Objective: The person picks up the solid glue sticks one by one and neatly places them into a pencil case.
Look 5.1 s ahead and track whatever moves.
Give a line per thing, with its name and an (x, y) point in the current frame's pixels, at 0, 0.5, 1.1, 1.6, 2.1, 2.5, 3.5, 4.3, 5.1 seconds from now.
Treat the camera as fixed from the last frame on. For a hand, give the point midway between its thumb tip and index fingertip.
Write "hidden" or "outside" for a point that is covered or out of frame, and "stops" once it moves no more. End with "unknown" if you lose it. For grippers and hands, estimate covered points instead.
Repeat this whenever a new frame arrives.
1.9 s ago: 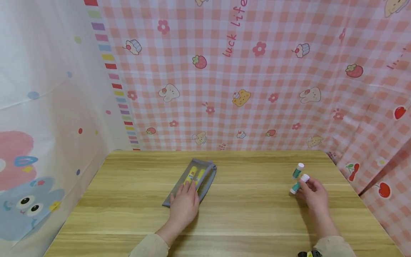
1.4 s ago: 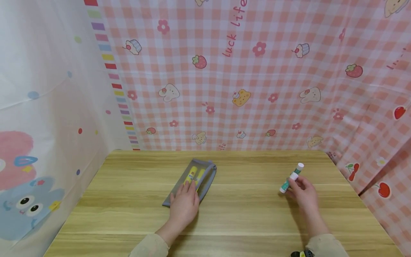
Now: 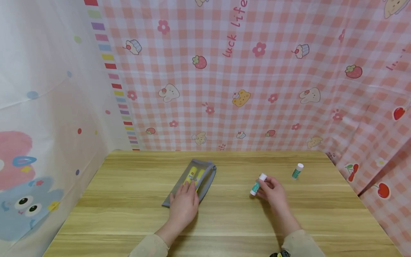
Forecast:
green and white glue stick: (258, 185) (247, 186) (233, 188) (225, 187) (218, 187) (212, 185) (208, 185) (203, 183) (202, 183)
right hand: (257, 177) (245, 179) (231, 180) (224, 180) (218, 179) (213, 178) (209, 177) (210, 177) (224, 177)

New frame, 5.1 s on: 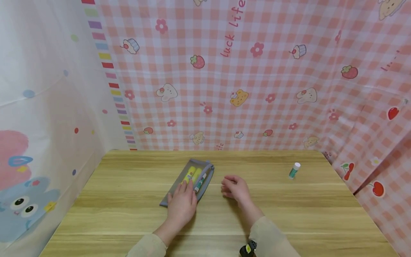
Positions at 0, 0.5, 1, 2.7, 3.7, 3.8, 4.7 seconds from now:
right hand: (222, 177) (236, 177) (246, 175) (288, 173) (299, 169) (299, 169) (296, 166)

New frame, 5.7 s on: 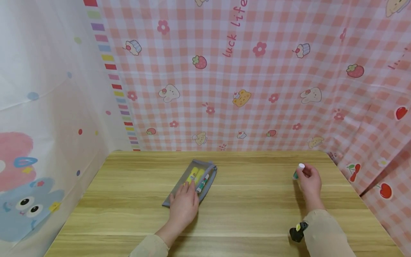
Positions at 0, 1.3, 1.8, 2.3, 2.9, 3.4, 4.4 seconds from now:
green and white glue stick: (299, 171) (285, 171) (274, 171) (260, 172) (245, 175) (231, 181) (213, 185)
right hand: (295, 165) (284, 166) (273, 166) (260, 166) (246, 169) (232, 173) (215, 176)

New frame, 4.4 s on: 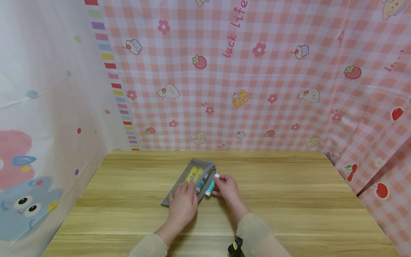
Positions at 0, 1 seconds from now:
green and white glue stick: (212, 185) (204, 184)

